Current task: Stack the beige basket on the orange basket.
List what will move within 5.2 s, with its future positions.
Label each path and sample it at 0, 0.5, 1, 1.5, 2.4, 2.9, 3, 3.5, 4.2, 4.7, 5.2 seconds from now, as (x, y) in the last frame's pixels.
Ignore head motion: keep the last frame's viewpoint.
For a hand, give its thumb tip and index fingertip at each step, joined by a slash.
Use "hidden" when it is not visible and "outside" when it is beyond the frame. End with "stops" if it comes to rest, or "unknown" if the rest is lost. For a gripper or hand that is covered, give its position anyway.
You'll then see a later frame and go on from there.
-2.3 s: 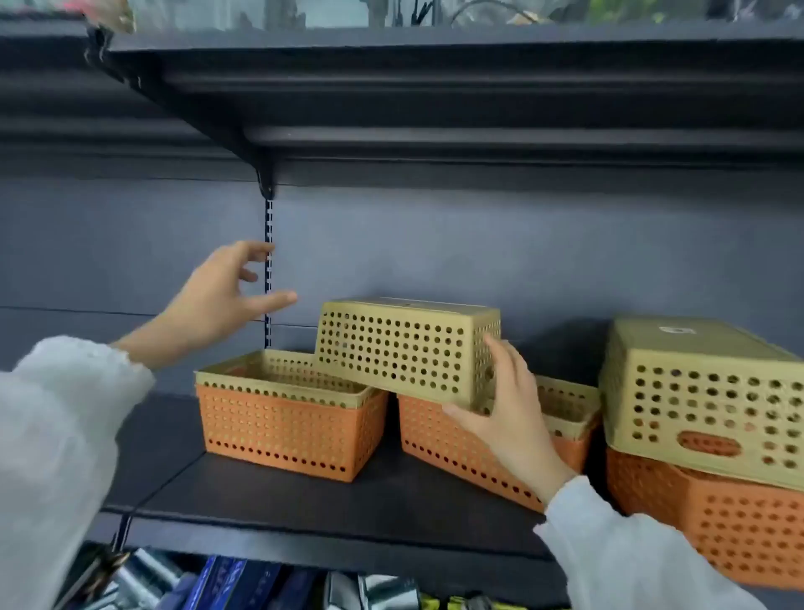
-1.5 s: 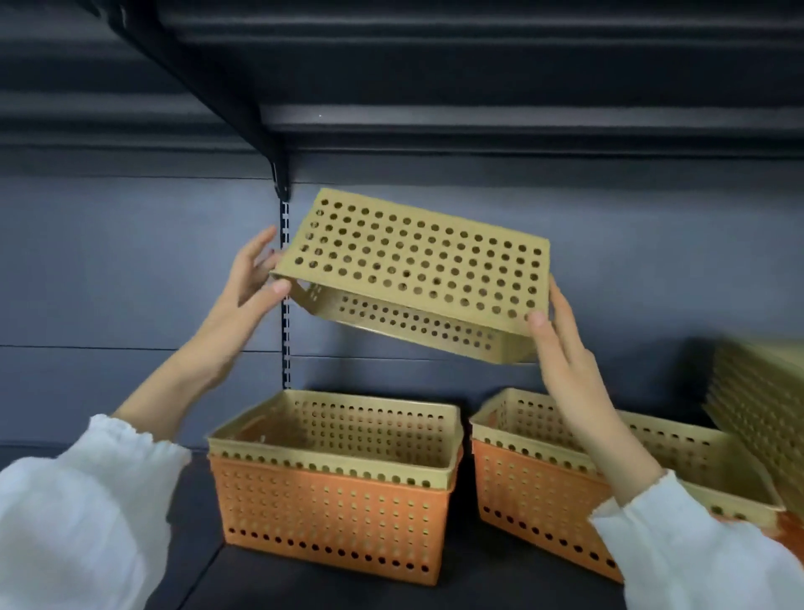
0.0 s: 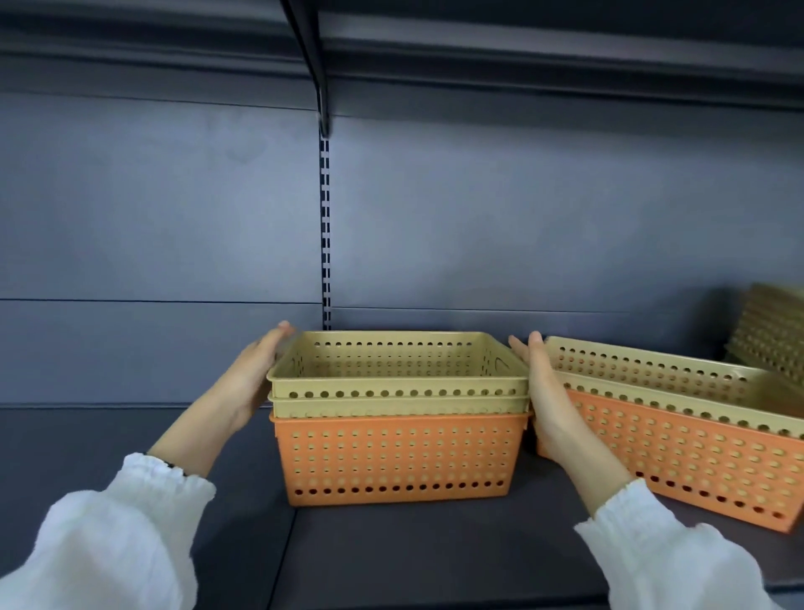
beige perforated basket: (398, 371) (399, 373) (389, 313) (442, 298) (660, 371) (640, 479) (618, 473) (505, 441) (505, 452) stops
beige perforated basket: (398, 406) (398, 405) (389, 376) (433, 370) (629, 468) (612, 573) (591, 563) (481, 510) stops
beige perforated basket: (672, 384) (672, 384) (672, 384) (672, 384) (672, 384) (672, 384) (672, 384) (672, 384) (626, 371) (589, 287) (485, 369)
left hand: (292, 319)/(312, 329) (344, 418)/(305, 334) (309, 358)/(273, 298) (368, 351)/(313, 277) (683, 485)/(529, 318) (637, 608)/(498, 435) (604, 590)/(479, 433) (419, 484)/(383, 438) (401, 423)/(361, 390) (417, 420)/(347, 382) (413, 419)/(385, 371)
right hand: (526, 330)/(498, 334) (465, 429)/(503, 363) (458, 416)/(530, 321) (548, 397)/(595, 327) outside outside (775, 558)/(764, 468) (652, 451)/(635, 405) (671, 379)/(681, 381) (673, 278)/(668, 282) (550, 370)/(529, 365)

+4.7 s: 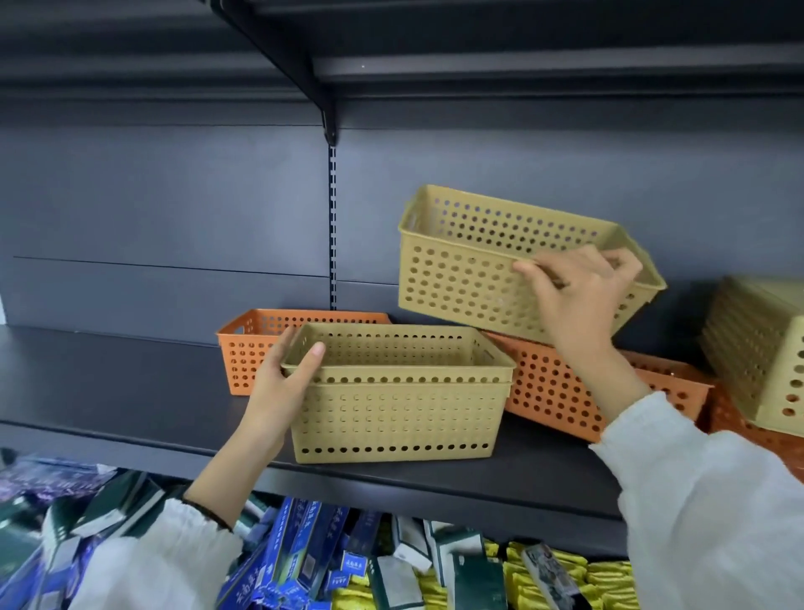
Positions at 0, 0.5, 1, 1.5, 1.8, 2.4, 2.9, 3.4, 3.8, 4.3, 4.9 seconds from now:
beige perforated basket: (400, 360) (400, 360) (400, 360) (400, 360) (373, 382) (309, 346) stops
beige perforated basket: (398, 419) (398, 419) (398, 419) (398, 419) (388, 427) (313, 389) stops
beige perforated basket: (515, 267) (394, 318) (394, 345) (387, 344) (385, 347) (315, 324) stops
orange perforated basket: (264, 348) (264, 348) (264, 348) (264, 348) (251, 348) (93, 288) (144, 228) (447, 283) (597, 321) (587, 336) (531, 345)
orange perforated basket: (578, 392) (578, 392) (578, 392) (578, 392) (578, 392) (578, 392) (578, 392) (578, 392) (578, 392) (578, 392) (525, 396)
left hand: (322, 339)/(295, 317) (297, 326)/(301, 304) (304, 350)/(263, 305) (237, 323)/(236, 311) (240, 343)/(231, 343) (75, 283)/(63, 290) (130, 226)/(105, 234) (362, 242)/(357, 233) (496, 278)/(494, 268) (490, 294)/(496, 290) (458, 334)/(445, 326)
right hand: (519, 253)/(530, 258) (393, 307)/(394, 308) (397, 396)/(405, 338) (397, 388)/(400, 330) (394, 386)/(404, 331) (317, 367)/(332, 331) (322, 278)/(380, 241) (537, 311)/(571, 275) (664, 354)/(715, 313) (643, 374)/(692, 353) (584, 394)/(624, 357)

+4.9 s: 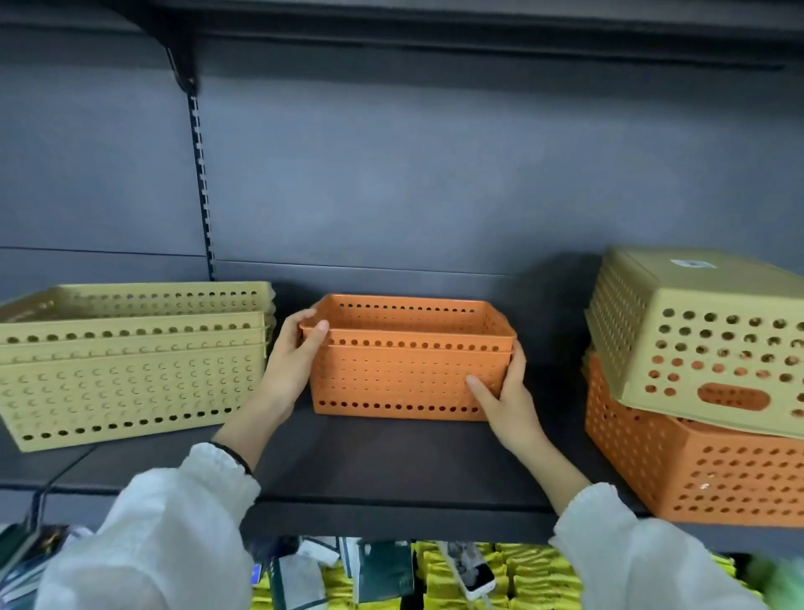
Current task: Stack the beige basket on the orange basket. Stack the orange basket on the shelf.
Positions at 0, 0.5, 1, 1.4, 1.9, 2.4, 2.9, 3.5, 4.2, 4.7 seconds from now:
beige perforated basket: (703, 340) (703, 340) (703, 340) (748, 340) (691, 325) (586, 240) (496, 256) (120, 239) (101, 257) (60, 285)
left hand: (329, 318)/(322, 310) (371, 384)/(377, 362) (690, 427)/(676, 292) (762, 429)/(749, 274) (700, 360)/(643, 262) (504, 221)/(489, 271) (333, 156)/(273, 161) outside outside/(1, 202) outside/(1, 274)
right hand: (467, 376)/(509, 334) (494, 417)/(496, 371) (786, 416)/(769, 385) outside (793, 373)/outside (727, 251)/(699, 241) (615, 234)/(609, 232) (270, 226)/(312, 192) (202, 235)/(237, 222) (218, 284)/(227, 286)

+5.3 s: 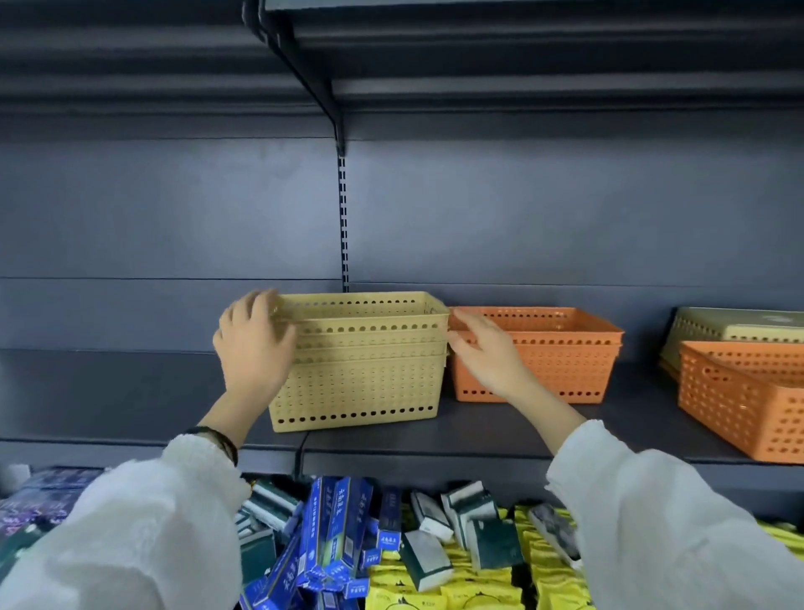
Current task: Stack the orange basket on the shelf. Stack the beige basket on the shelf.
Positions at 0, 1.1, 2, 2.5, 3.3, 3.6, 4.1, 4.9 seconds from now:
beige perforated basket: (735, 327) (735, 327) (735, 327) (735, 327) (735, 327) (735, 327) (735, 327) (751, 347)
orange perforated basket: (540, 327) (540, 327) (540, 327) (540, 327) (570, 334) (595, 336) (580, 339) (580, 339)
orange perforated basket: (543, 372) (543, 372) (543, 372) (543, 372) (563, 368) (589, 371) (576, 372) (576, 372)
orange perforated basket: (747, 396) outside (782, 289) (564, 291) (566, 313) (592, 313) (580, 316) (580, 316)
left hand: (290, 322)/(274, 294) outside/(789, 399) (658, 274)/(605, 241) (498, 265)/(455, 251) (521, 313)/(488, 310) (547, 313)/(512, 306) (777, 376)/(728, 334) (726, 357)/(704, 337)
right hand: (448, 329)/(454, 308) outside outside (607, 271)/(622, 257) (633, 307)/(625, 304) (677, 316)/(667, 307) outside outside

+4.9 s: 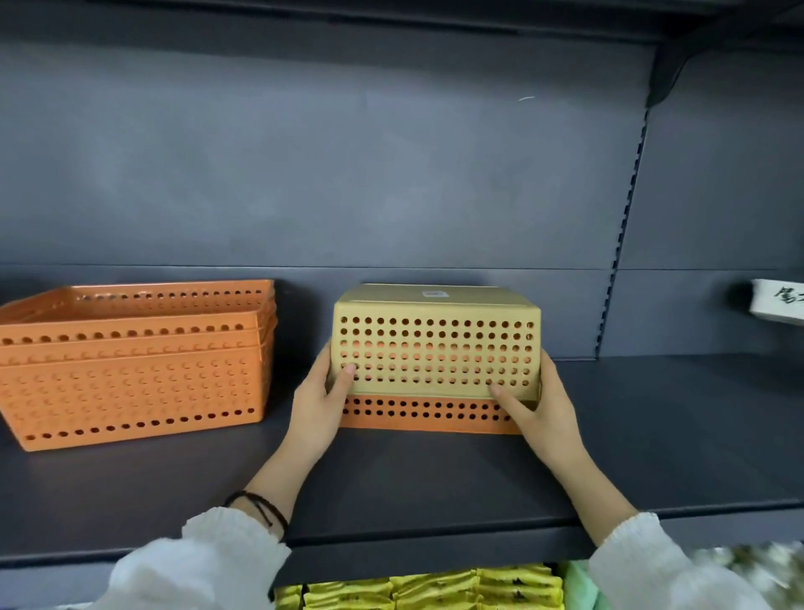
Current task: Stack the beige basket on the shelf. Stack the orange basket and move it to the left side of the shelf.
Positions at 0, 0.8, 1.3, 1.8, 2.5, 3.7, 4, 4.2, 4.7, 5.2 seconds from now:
beige perforated basket: (436, 345) (437, 237) (430, 298) (367, 256) outside outside outside stops
left hand: (349, 366)/(343, 336) (299, 196)/(318, 180) (307, 239)/(330, 237) (193, 209)/(153, 162) outside outside outside outside outside (316, 434)/(309, 385)
right hand: (492, 389)/(521, 347) (616, 223)/(570, 214) (563, 253)/(514, 256) (481, 207)/(513, 168) outside outside outside outside (109, 448)/(127, 416) (452, 431)/(448, 387)

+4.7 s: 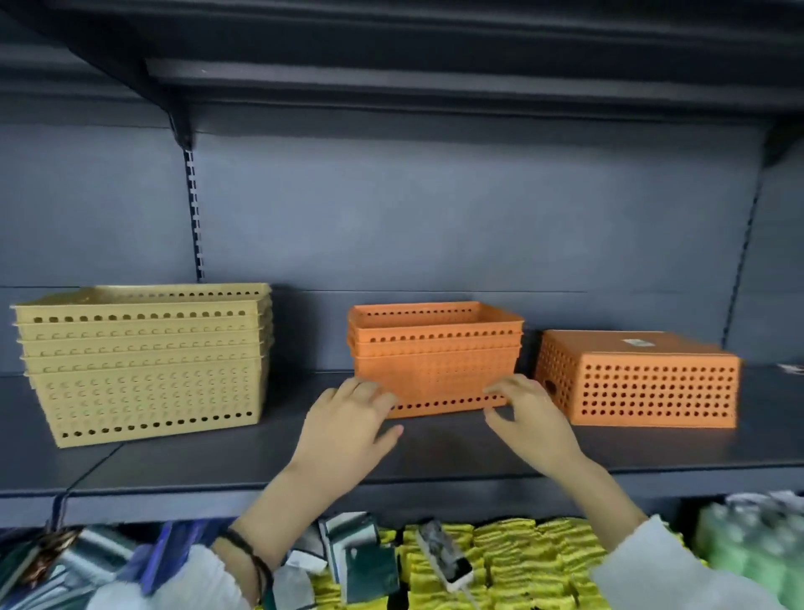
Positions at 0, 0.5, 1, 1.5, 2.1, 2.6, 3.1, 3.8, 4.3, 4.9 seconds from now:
orange perforated basket: (436, 348) (436, 348) (436, 348) (436, 348) (436, 348) (436, 348) (436, 348) (436, 348) (436, 348) (406, 343)
orange perforated basket: (436, 382) (436, 382) (436, 382) (436, 382) (436, 382) (436, 382) (436, 382) (436, 382) (436, 382) (407, 380)
orange perforated basket: (435, 325) (435, 325) (435, 325) (435, 325) (435, 325) (435, 325) (435, 325) (435, 325) (435, 325) (405, 330)
orange perforated basket: (641, 379) (641, 379) (654, 354) (666, 354) (664, 387) (665, 328) (560, 251) (403, 288) (402, 305) (404, 308)
left hand: (392, 445)/(385, 426) (579, 408)/(557, 375) (588, 364)/(570, 353) (569, 329)/(560, 311) (612, 355)/(545, 333) (596, 298)/(531, 277) (487, 213)/(437, 195) (338, 243)/(331, 255) (342, 290)/(324, 286) (341, 313)/(334, 311)
right hand: (483, 407)/(477, 389) (675, 407)/(661, 377) (716, 373)/(721, 358) (764, 333)/(737, 317) (740, 349)/(707, 336) (763, 302)/(735, 277) (651, 221)/(644, 205) (468, 256)/(470, 250) (463, 292)/(465, 283) (487, 307)/(474, 307)

